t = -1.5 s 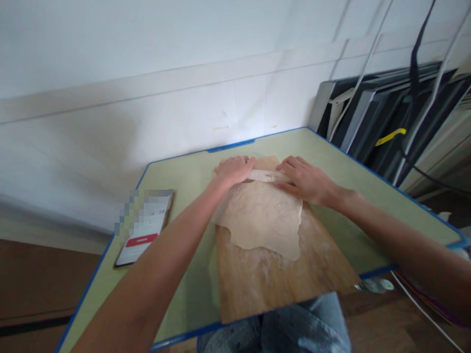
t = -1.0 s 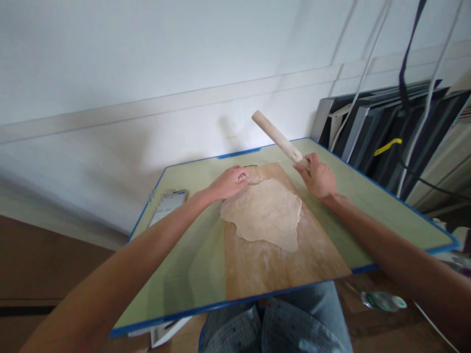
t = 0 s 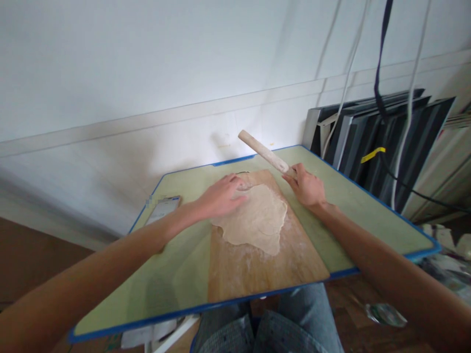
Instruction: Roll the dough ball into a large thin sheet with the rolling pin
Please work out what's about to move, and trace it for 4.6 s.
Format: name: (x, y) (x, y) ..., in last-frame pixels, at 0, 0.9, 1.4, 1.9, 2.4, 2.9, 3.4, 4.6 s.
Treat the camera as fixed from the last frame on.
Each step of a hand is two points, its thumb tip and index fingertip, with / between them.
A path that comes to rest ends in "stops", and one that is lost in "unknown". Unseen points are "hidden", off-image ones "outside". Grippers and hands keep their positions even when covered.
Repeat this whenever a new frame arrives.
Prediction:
wooden rolling pin: (268, 155) (262, 160) (262, 159) (262, 162) stops
sheet of dough: (252, 217) (251, 211) stops
left hand: (246, 199)/(246, 192) (259, 250)/(258, 251) (259, 241)/(255, 242) (266, 252)/(266, 248) (273, 235)/(266, 240) (277, 246)/(264, 236) (261, 242)/(257, 243) (266, 247)/(267, 247)

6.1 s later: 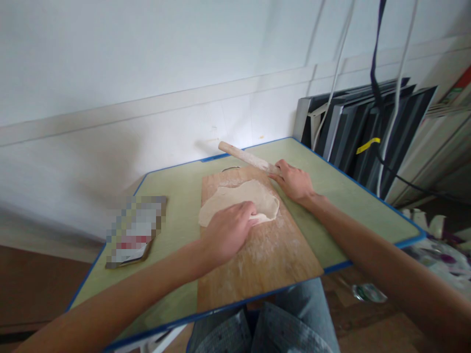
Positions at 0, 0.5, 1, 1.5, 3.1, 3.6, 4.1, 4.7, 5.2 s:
wooden rolling pin: (252, 160) (251, 160) (252, 160) (253, 157) (253, 158) (253, 158) (253, 159) (253, 159) (272, 167)
sheet of dough: (240, 199) (241, 195) (239, 203) (229, 194) hidden hidden hidden hidden (217, 189)
wooden cutting board: (250, 233) (250, 233) (250, 233) (250, 233) hidden hidden hidden (236, 231) (236, 231)
left hand: (254, 219)/(253, 222) (247, 212)/(262, 219) (253, 225)/(260, 217) (230, 181)/(226, 185) unknown

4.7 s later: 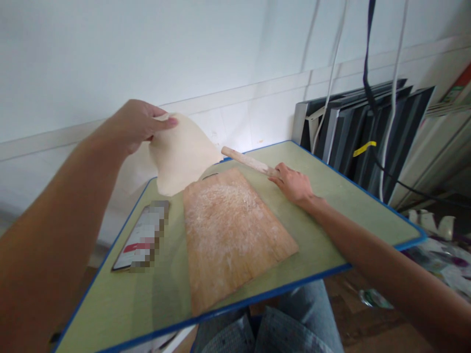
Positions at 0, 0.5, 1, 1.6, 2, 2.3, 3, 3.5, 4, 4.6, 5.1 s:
wooden rolling pin: (252, 163) (272, 171) (253, 166) (252, 168) (252, 168) (241, 186) (223, 204) (220, 197) (219, 194) (217, 191) (217, 187)
sheet of dough: hidden (215, 194) (223, 221) (227, 219) (229, 215) (226, 215) (219, 223) stops
right hand: (270, 178)/(276, 174) (272, 178)/(277, 175) (271, 179)/(276, 176) (270, 181)/(276, 178) (270, 182)/(276, 178) (261, 193)/(264, 189) (239, 197)/(235, 187) (228, 187)/(229, 179) (221, 180)/(224, 178) (219, 174)/(228, 179) (219, 168)/(228, 175)

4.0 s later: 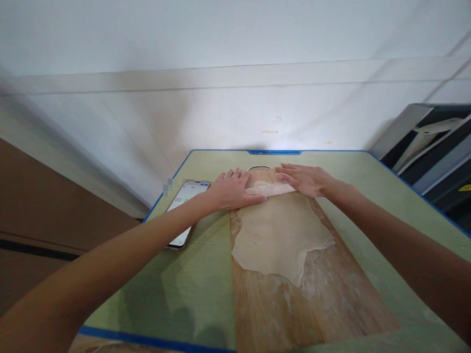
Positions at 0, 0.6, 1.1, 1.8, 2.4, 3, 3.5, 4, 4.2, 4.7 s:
wooden rolling pin: (268, 189) (265, 185) (265, 179) (273, 175) (287, 178) (273, 216) (261, 218) (257, 216) stops
left hand: (266, 198)/(249, 174) (265, 191)/(246, 175) (257, 169)/(243, 176) (261, 159)/(252, 167) (277, 172)/(263, 170) (259, 238)/(248, 223) (255, 243)/(245, 230) (251, 240)/(244, 229) (250, 240)/(244, 227) (248, 241)/(242, 223)
right hand: (277, 175)/(274, 171) (275, 166)/(278, 175) (274, 159)/(278, 170) (283, 158)/(288, 171) (303, 188)/(311, 182) (297, 215)/(294, 200) (271, 196)/(261, 183) (257, 191)/(246, 185) (253, 192)/(240, 187) (246, 192)/(241, 195)

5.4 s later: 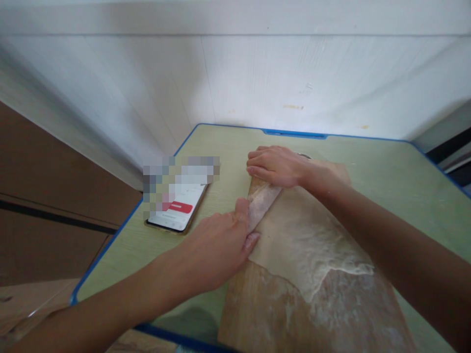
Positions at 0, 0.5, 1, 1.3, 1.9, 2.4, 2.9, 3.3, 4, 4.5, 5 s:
wooden rolling pin: (260, 205) (256, 204) (253, 203) (251, 200) (249, 194) (323, 222) (319, 211) (315, 217) (302, 235) (291, 242) (280, 248)
left hand: (253, 234)/(248, 212) (251, 230)/(246, 216) (248, 230)/(241, 222) (249, 228)/(239, 223) (240, 218)/(231, 212) (304, 226)/(293, 201) (348, 169)/(321, 164) (331, 169)/(312, 165) (303, 190)/(307, 172) (283, 193)/(295, 177) (267, 202)/(281, 185)
right hand: (247, 170)/(255, 177) (238, 164)/(250, 173) (230, 162)/(245, 172) (229, 161)/(241, 167) (237, 145)/(250, 162) (343, 248)/(325, 220) (341, 245)/(334, 209) (325, 271)/(338, 223) (287, 299)/(306, 243) (282, 328)/(289, 264) (289, 340)/(288, 277)

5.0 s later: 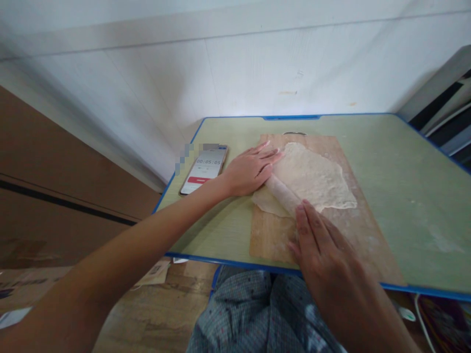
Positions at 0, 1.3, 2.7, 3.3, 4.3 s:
wooden rolling pin: (285, 196) (301, 186) (308, 199) (319, 218) (318, 195)
left hand: (272, 166)/(282, 154) (269, 192)/(262, 178) (315, 208)/(292, 177) (341, 267)/(299, 198) (311, 188)/(295, 166)
right hand: (297, 249)/(292, 208) (356, 199)/(331, 181) (344, 182)/(325, 163) (363, 219)/(344, 192) (342, 179)/(327, 159)

